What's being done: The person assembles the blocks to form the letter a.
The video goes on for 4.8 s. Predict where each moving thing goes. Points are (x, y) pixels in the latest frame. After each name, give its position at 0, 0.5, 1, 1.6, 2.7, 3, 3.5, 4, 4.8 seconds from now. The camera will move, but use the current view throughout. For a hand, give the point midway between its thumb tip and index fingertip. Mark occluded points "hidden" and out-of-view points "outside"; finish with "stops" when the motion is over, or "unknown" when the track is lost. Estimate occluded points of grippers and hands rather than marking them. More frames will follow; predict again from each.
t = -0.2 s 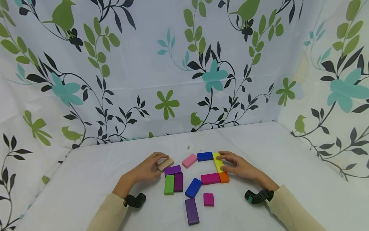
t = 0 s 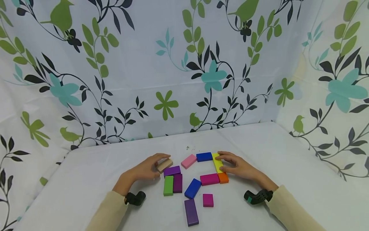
plain wooden block: (165, 165) (163, 166) (162, 167) (159, 167) (162, 165) (165, 166) (173, 169) (183, 168) (199, 173)
left hand: (161, 165) (161, 166) (161, 168) (157, 168) (160, 166) (165, 167) (173, 169) (181, 169) (198, 174)

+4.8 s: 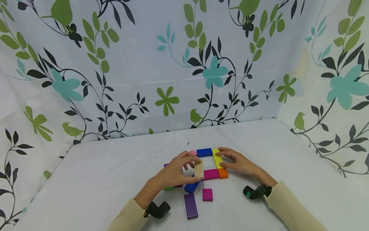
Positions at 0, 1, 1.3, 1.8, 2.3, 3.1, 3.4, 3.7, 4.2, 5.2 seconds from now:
plain wooden block: (199, 169) (216, 183) (221, 188) (226, 195) (227, 194) (229, 189) (229, 188) stops
left hand: (197, 170) (216, 185) (220, 190) (224, 196) (224, 196) (226, 191) (226, 189) (226, 189) (226, 189) (215, 187)

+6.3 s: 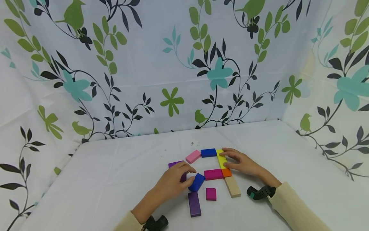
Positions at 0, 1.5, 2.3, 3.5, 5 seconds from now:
dark plum rectangular block: (183, 178) (184, 175) (186, 175) (197, 188) (210, 211)
left hand: (192, 176) (180, 175) (183, 177) (194, 189) (207, 212)

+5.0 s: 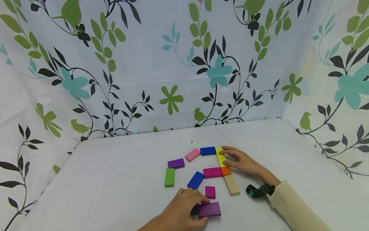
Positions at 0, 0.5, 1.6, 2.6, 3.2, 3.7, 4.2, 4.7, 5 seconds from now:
dark plum rectangular block: (209, 210) (211, 213) (211, 217) stops
magenta square block: (210, 192) (210, 192) (210, 192) (210, 192) (210, 192) (210, 193) (214, 194) (221, 197) (226, 201)
left hand: (206, 210) (209, 214) (209, 218) (201, 198) (207, 193) (208, 193) (212, 195) (220, 198) (225, 201)

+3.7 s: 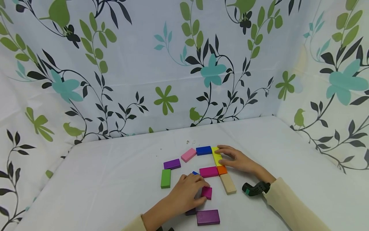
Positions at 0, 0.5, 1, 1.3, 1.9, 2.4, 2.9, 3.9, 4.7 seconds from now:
magenta square block: (206, 193) (210, 194) (217, 197) (222, 200) (228, 203) (230, 203) stops
left hand: (204, 193) (208, 195) (216, 198) (221, 200) (227, 203) (228, 204) (230, 203) (227, 201) (215, 195)

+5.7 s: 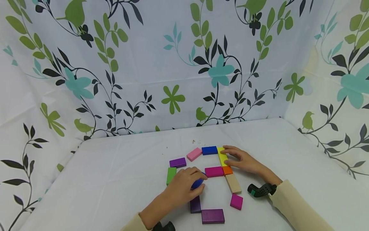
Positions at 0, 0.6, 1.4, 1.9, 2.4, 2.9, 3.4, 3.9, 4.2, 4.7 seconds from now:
bright violet rectangular block: (178, 163) (178, 163) (178, 163) (179, 163) (178, 163) (178, 160) (179, 158) (183, 158) (186, 160) (193, 164)
left hand: (202, 181) (190, 173) (180, 165) (176, 163) (175, 163) (177, 160) (177, 158) (181, 158) (184, 160) (190, 163)

